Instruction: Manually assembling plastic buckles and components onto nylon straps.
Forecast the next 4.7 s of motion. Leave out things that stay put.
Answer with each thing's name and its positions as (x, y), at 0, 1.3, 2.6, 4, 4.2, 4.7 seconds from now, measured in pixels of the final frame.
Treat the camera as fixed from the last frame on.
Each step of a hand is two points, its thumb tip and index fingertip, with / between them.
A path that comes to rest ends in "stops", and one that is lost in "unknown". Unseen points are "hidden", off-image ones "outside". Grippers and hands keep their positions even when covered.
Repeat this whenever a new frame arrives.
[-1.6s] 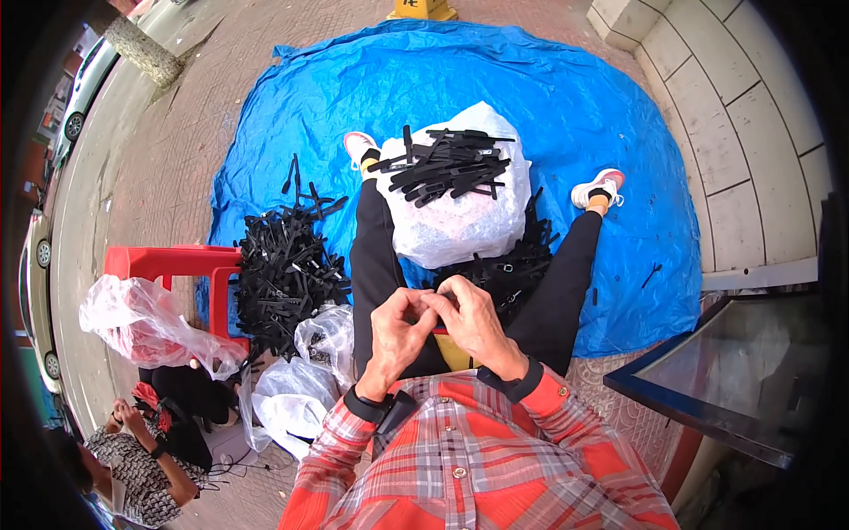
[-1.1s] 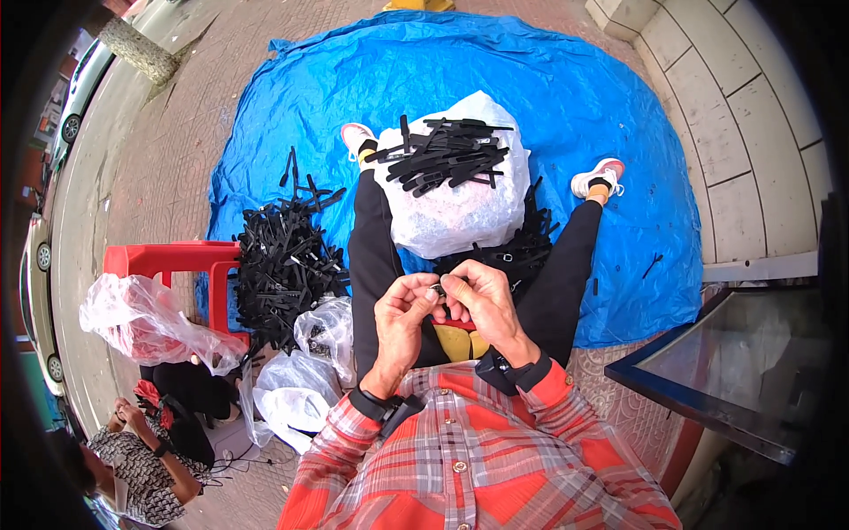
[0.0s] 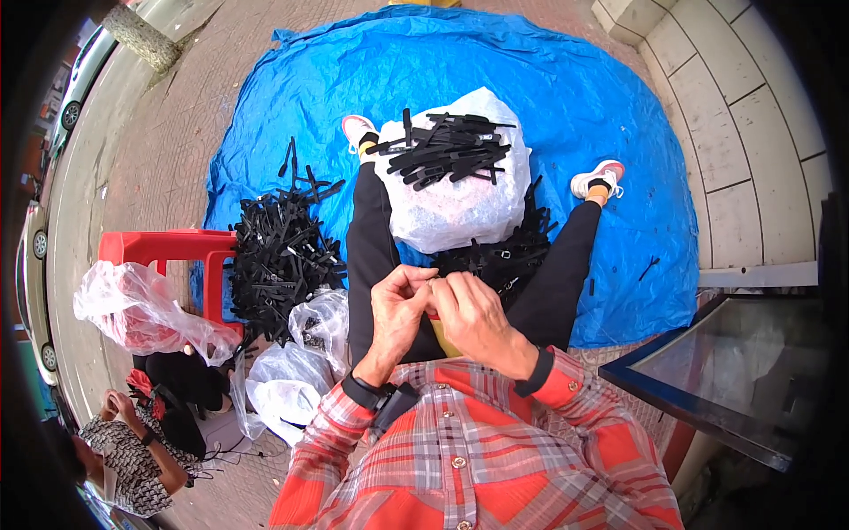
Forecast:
black nylon strap with buckle: (432, 281) (424, 277) (448, 300) (457, 298) (475, 287) hidden
left hand: (434, 281)/(434, 274) (438, 295)/(433, 281) (454, 306)/(447, 293) (454, 295)/(459, 290) (445, 265)/(446, 260) (411, 129)/(399, 127)
right hand: (439, 300)/(445, 290) (440, 283)/(427, 274) (458, 291)/(454, 291) (466, 294)/(467, 294) (484, 275)/(485, 273) (491, 217)/(489, 212)

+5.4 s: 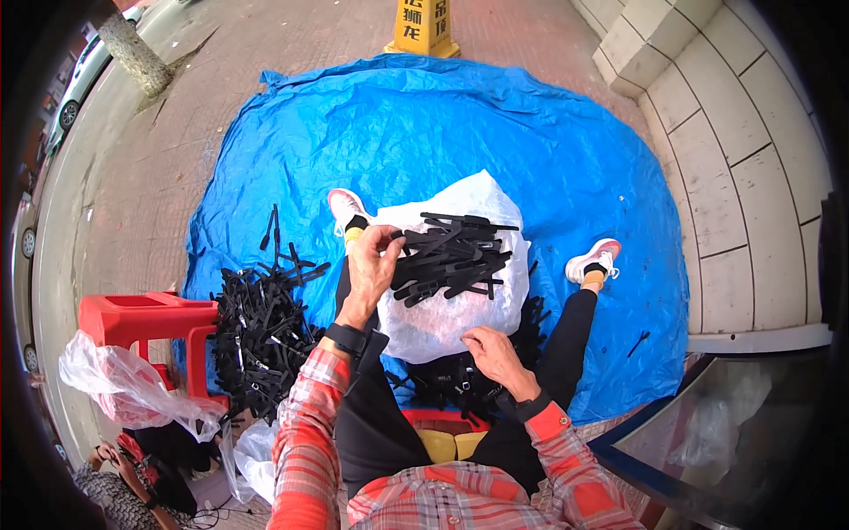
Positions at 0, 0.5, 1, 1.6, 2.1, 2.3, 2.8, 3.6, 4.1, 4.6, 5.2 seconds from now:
black nylon strap: (399, 238) (420, 397) (432, 396) (472, 385) (456, 393) (469, 390) (466, 401) (469, 406) (466, 405) (462, 404) (434, 413)
handful of small metal buckles: hidden hidden hidden hidden hidden hidden hidden (317, 409) (317, 410) (316, 425) (374, 451)
left hand: (401, 241)/(395, 233) (412, 397)/(409, 387) (316, 406)/(319, 402) (344, 384)/(325, 400) (335, 397)/(334, 399) (339, 406)/(337, 403) (314, 403)/(314, 399) (308, 406)/(315, 405) (309, 406)/(315, 407) (307, 413)/(317, 411) (371, 436)/(391, 438)
right hand: (471, 341)/(467, 338) (437, 401)/(432, 396) (440, 407)/(440, 404) (472, 392)/(473, 392) (453, 395)/(459, 388) (471, 396)/(471, 394) (468, 408)/(470, 405) (473, 412)/(474, 409) unknown

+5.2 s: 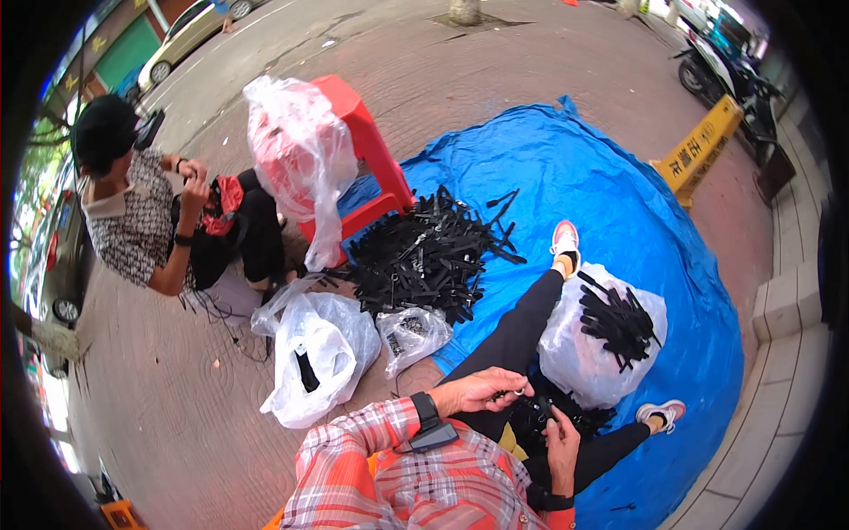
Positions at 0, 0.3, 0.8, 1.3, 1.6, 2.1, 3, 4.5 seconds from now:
black nylon strap: (545, 408) (555, 415) (544, 417) (544, 426) (539, 421) (536, 422) (561, 413) (563, 421)
handful of small metal buckles: (505, 394) (530, 409) (534, 398) (531, 405) (521, 402) (523, 413) (533, 408) (536, 410)
left hand: (522, 380)/(528, 394) (544, 412)/(551, 414) (544, 409)/(549, 400) (542, 418)/(548, 412) (533, 422)/(542, 412) (539, 433)/(546, 425) (550, 416)/(553, 408) (555, 417)/(555, 415)
right hand: (551, 422)/(553, 408) (554, 432)/(561, 415) (546, 427)/(549, 419) (543, 435)/(541, 428) (549, 432)/(542, 431) (546, 432)/(539, 434) (566, 406)/(560, 412) (568, 417)/(560, 422)

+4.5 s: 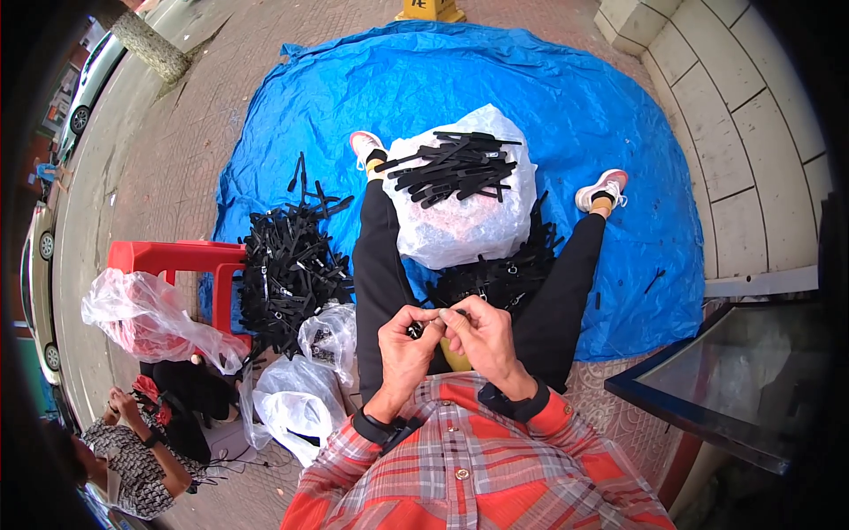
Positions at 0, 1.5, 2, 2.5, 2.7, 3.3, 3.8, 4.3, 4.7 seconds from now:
black nylon strap: (451, 315) (447, 330) (432, 329) (432, 323) (440, 333) (451, 335) (449, 348) (444, 332) (451, 334)
left hand: (440, 319)/(439, 316) (427, 326)/(436, 319) (440, 338)/(439, 323) (438, 335)/(434, 323) (445, 342)/(440, 326) (453, 348)/(450, 328) (453, 355)/(459, 341) (438, 325)/(441, 336) (440, 327)/(442, 332)
right hand: (445, 312)/(448, 319) (443, 333)/(447, 321) (447, 332)/(444, 334) (446, 323)/(434, 319) (448, 322)/(439, 330) (460, 330)/(465, 311) (454, 343)/(450, 353) (446, 333)/(455, 327) (458, 344)/(454, 337)

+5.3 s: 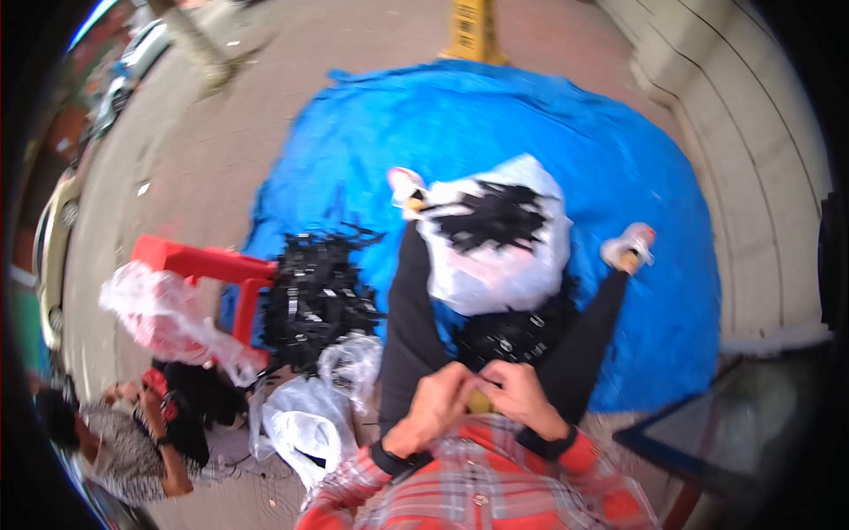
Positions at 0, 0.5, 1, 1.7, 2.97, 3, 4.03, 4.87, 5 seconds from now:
handful of small metal buckles: hidden (445, 389) (446, 396) (442, 381) (454, 362) (453, 362) (441, 383) stops
black nylon strap: hidden hidden (471, 217) (522, 250) (497, 383) (497, 383) (482, 375) (467, 378) (466, 378)
left hand: (476, 381)/(470, 378) (453, 369)/(464, 372) (453, 375)/(460, 393) (444, 364)/(452, 369) (468, 368)/(469, 352) (468, 368)/(469, 352) (451, 363)/(459, 366) (467, 386)/(466, 369) (470, 390)/(469, 373)
right hand: (479, 381)/(483, 376) (548, 311)/(546, 300) (462, 234)/(460, 229) (528, 218)/(518, 215) (499, 375)/(492, 364) (499, 375)/(492, 364) (494, 381)/(487, 376) (486, 385)/(481, 393) (483, 385)/(480, 393)

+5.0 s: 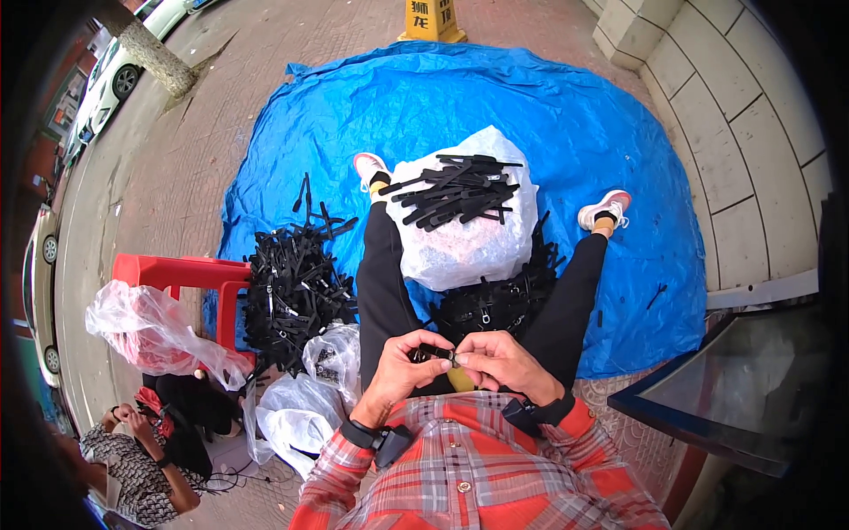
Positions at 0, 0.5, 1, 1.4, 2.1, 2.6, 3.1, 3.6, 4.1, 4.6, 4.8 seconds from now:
handful of small metal buckles: (418, 355) (419, 361) (421, 348) (424, 351) (425, 345) (426, 339) (424, 341) (428, 345) (430, 351) (428, 350) (423, 345)
black nylon strap: (443, 354) (445, 358) (444, 335) (458, 329) (465, 323) (467, 321) (466, 327) (468, 329) (467, 332) (455, 340) (451, 335)
left hand: (448, 366)/(446, 348) (452, 367)/(448, 354) (451, 343)/(443, 334) (452, 343)/(442, 338) (446, 334)/(453, 323) (451, 332)/(457, 324) (453, 337)/(455, 331) (455, 341)/(458, 334) (455, 341)/(457, 335) (455, 338)/(458, 330) (447, 334)/(457, 326)
right hand: (461, 359)/(459, 368) (458, 359)/(457, 365) (446, 332)/(454, 330) (448, 329)/(458, 329) (463, 319)/(458, 330) (468, 316)/(461, 326) (469, 320)/(462, 330) (470, 322)/(463, 334) (467, 326)/(462, 336) (460, 348)/(460, 340) (464, 358)/(454, 338)

